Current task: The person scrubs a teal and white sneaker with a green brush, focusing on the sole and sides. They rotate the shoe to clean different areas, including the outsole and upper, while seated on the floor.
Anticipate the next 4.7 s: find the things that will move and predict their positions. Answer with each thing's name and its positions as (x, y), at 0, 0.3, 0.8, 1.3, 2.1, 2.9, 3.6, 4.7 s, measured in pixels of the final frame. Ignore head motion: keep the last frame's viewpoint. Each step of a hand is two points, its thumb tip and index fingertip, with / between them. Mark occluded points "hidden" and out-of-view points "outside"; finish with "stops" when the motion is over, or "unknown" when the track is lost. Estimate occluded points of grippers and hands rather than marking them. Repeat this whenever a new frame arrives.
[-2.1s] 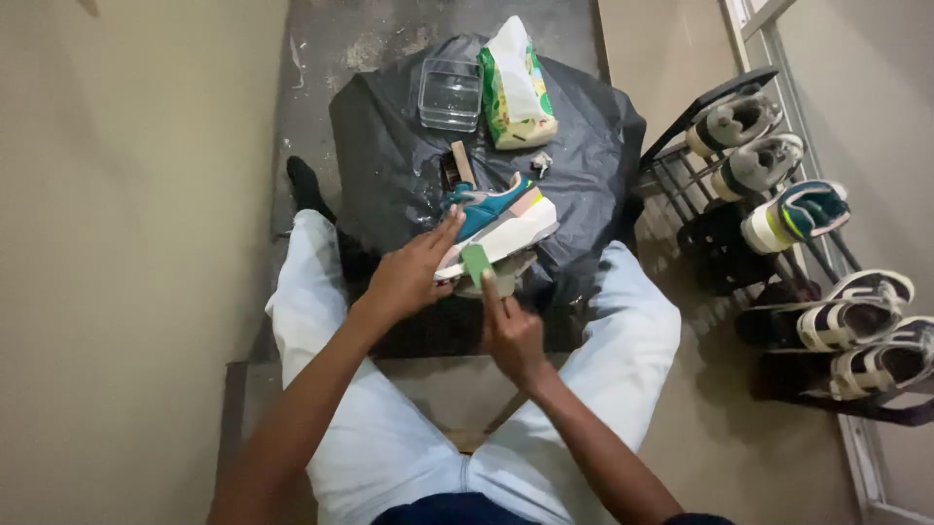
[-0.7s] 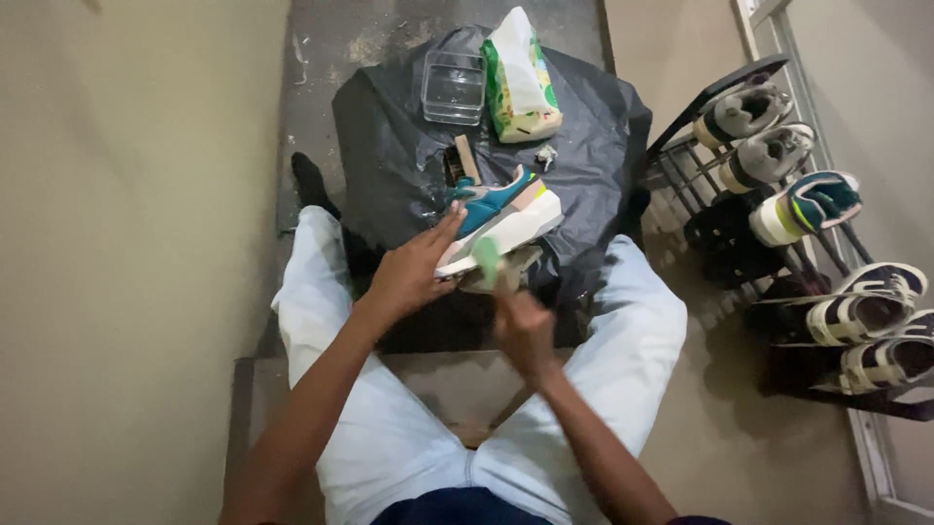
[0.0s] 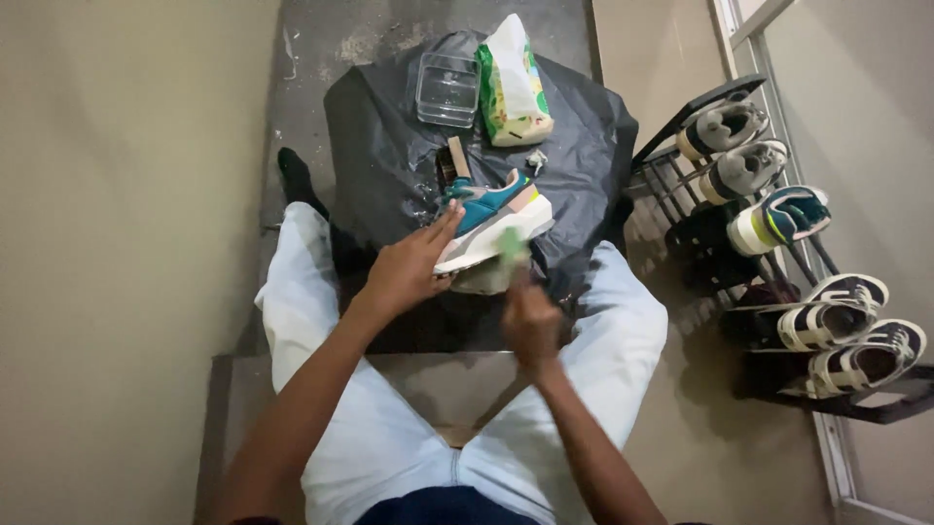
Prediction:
teal and white sneaker: (492, 223) (489, 222) (473, 227) (472, 229) (475, 227) (478, 235) (473, 238) (466, 244)
green scrub brush: (512, 249) (485, 262) (473, 270) (458, 283) (482, 270) (514, 290) (505, 301) (506, 300)
left hand: (444, 283)/(466, 206) (446, 284)/(460, 208) (404, 293)/(400, 256) (408, 292)/(402, 258) (418, 288)/(409, 252) (447, 298)/(441, 245) (473, 306)/(460, 261) (459, 311)/(441, 262)
right hand: (516, 294)/(508, 281) (493, 297)/(491, 271) (475, 308)/(474, 280) (465, 323)/(463, 294) (488, 309)/(486, 284) (518, 331)/(527, 299) (514, 355)/(522, 317) (510, 354)/(522, 317)

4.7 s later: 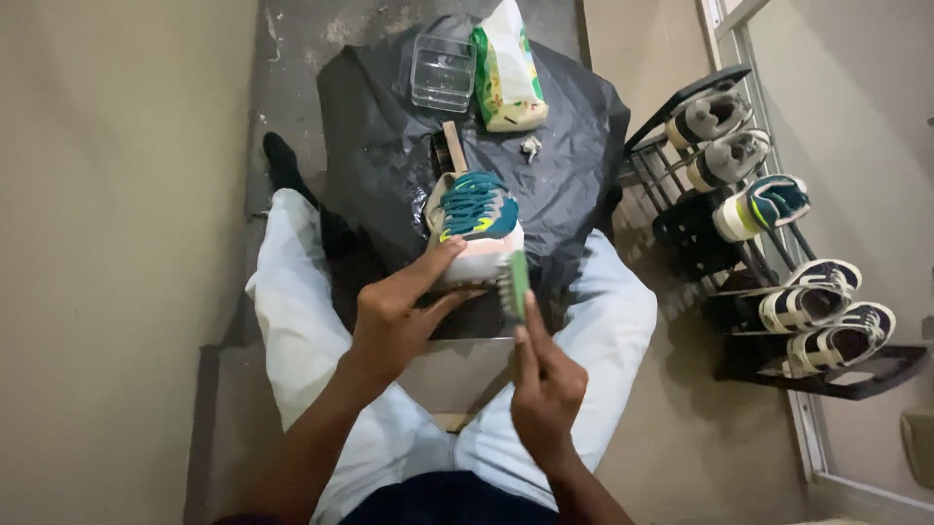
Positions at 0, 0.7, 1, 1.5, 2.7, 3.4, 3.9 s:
green scrub brush: (517, 284) (513, 286) (492, 283) (502, 280) (484, 277) (505, 284) (502, 284)
left hand: (470, 295)/(455, 246) (460, 292)/(444, 245) (461, 293)/(452, 242) (453, 291)/(436, 241) (458, 290)/(444, 241) (449, 299)/(439, 244) (445, 294)/(437, 241)
right hand: (520, 337)/(533, 301) (518, 330)/(530, 295) (497, 335)/(510, 299) (506, 326)/(519, 290) (485, 330)/(502, 292) (509, 331)/(521, 296) (507, 330)/(518, 296)

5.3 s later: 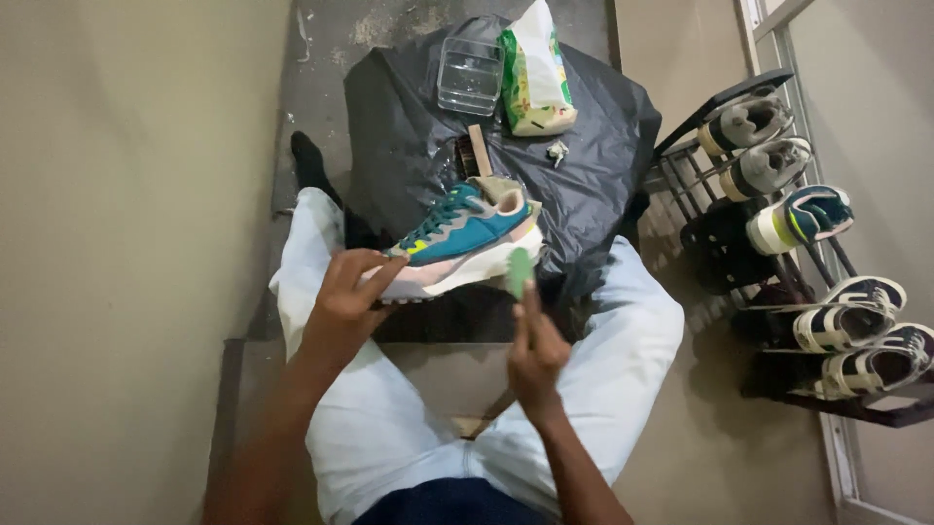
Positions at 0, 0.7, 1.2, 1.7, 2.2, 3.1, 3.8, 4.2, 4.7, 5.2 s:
teal and white sneaker: (460, 242) (487, 219) (485, 217) (487, 217) (489, 214) (465, 220) (510, 206) (477, 198) (456, 173) (434, 172)
green scrub brush: (520, 274) (556, 243) (554, 232) (575, 235) (536, 247) (598, 243) (565, 211) (511, 270) (532, 237) (498, 264)
left hand: (396, 294)/(406, 262) (443, 270)/(445, 199) (466, 261)/(476, 192) (471, 259)/(480, 191) (470, 259)/(481, 193) (568, 231)/(557, 189) (519, 93)/(533, 96) (442, 100)/(458, 111) (410, 138)/(430, 153) (364, 199)/(385, 199)
right hand: (520, 312)/(528, 288) (551, 280)/(561, 254) (550, 270)/(558, 248) (566, 273)/(579, 249) (535, 282)/(542, 257) (597, 268)/(610, 246) (557, 250)/(574, 228) (517, 301)/(528, 285) (545, 264)/(544, 251) (533, 278)/(525, 267)

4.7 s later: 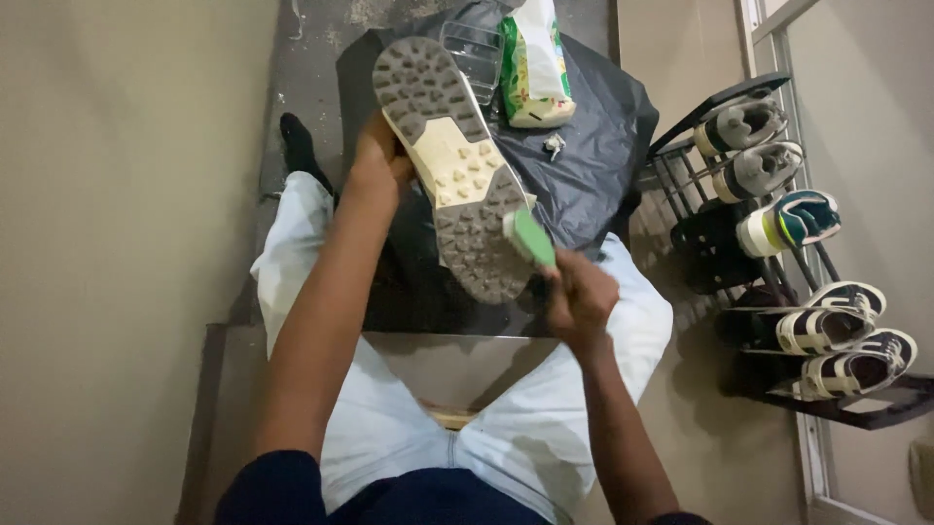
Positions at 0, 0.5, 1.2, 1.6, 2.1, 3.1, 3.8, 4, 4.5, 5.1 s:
teal and white sneaker: (455, 168) (433, 165) (447, 204) (458, 216) (474, 218) (464, 230) (465, 229) (461, 231) stops
green scrub brush: (531, 238) (496, 264) (532, 223) (529, 235) (533, 237) (514, 234) (518, 179) (501, 83) (474, 54) (480, 36)
left hand: (410, 129)/(430, 146) (360, 189)/(381, 191) (367, 210)/(383, 197) (372, 206)/(377, 194) (465, 236)/(485, 178) (449, 260)/(465, 200) (446, 255)/(462, 200) (447, 251)/(460, 197) (448, 226)/(459, 194) (442, 224)/(458, 195)
right hand: (544, 266)/(543, 253) (530, 280)/(524, 268) (531, 253)/(538, 249) (525, 263)/(529, 265) (530, 268)/(536, 267) (510, 267)/(513, 252) (525, 211)/(524, 196) (508, 104)/(510, 98) (486, 70)/(483, 58) (492, 61)/(487, 45)

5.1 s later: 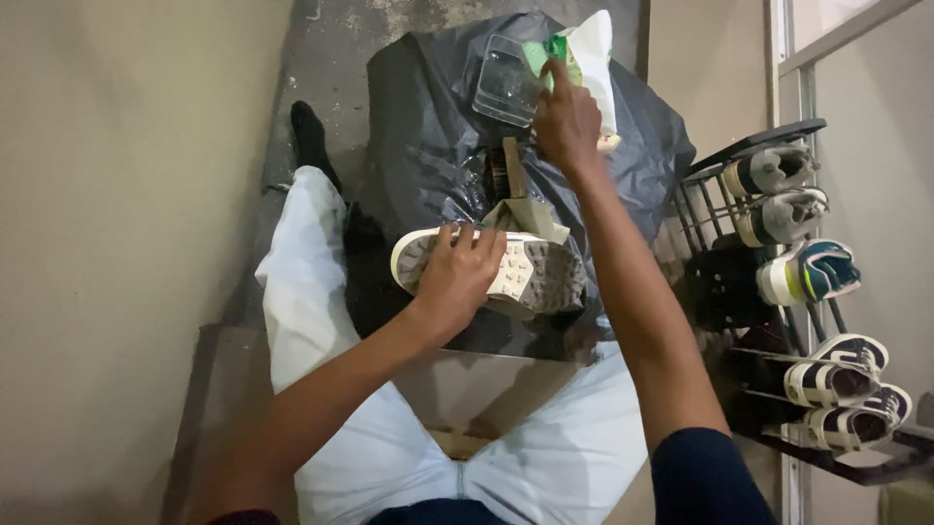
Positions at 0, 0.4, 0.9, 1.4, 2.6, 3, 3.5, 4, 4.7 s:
green scrub brush: (537, 60) (594, 219) (566, 247) (565, 232) (540, 271) (569, 226) (577, 230) (558, 231) (568, 251)
left hand: (477, 261)/(499, 233) (478, 295)/(518, 234) (483, 296)/(518, 241) stops
right hand: (546, 88)/(543, 71) (587, 259)/(601, 225) (557, 285)/(568, 259) (559, 270)/(569, 243) (530, 320)/(538, 290) (557, 267)/(569, 239) (567, 265)/(580, 240) (550, 268)/(563, 242) (556, 290)/(568, 262)

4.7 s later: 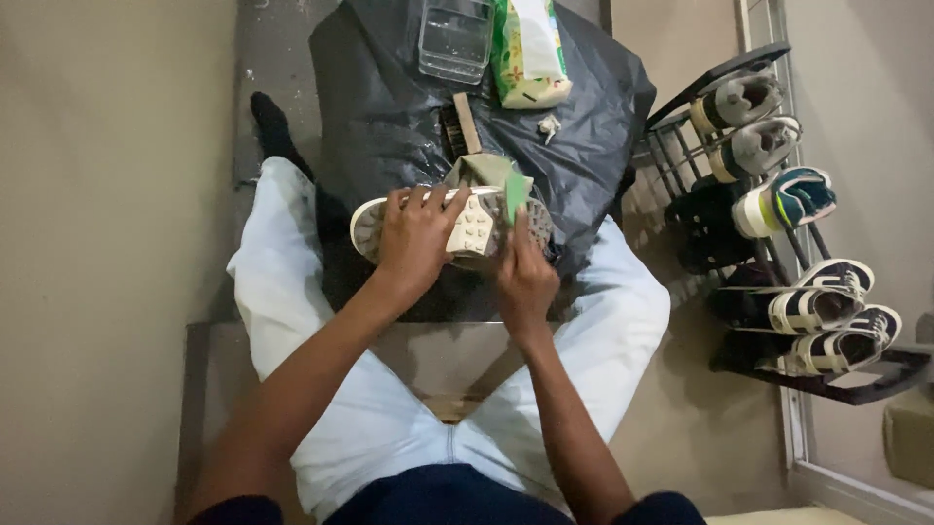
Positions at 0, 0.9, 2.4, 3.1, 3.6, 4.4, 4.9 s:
green scrub brush: (517, 197) (525, 175) (551, 206) (559, 211) (550, 234) (546, 197) (536, 199)
right hand: (510, 237)/(517, 207) (525, 214)/(531, 186) (543, 244)/(553, 215) (553, 246)/(561, 221) (542, 274)/(556, 246) (542, 233)/(551, 206) (532, 237)/(540, 207)

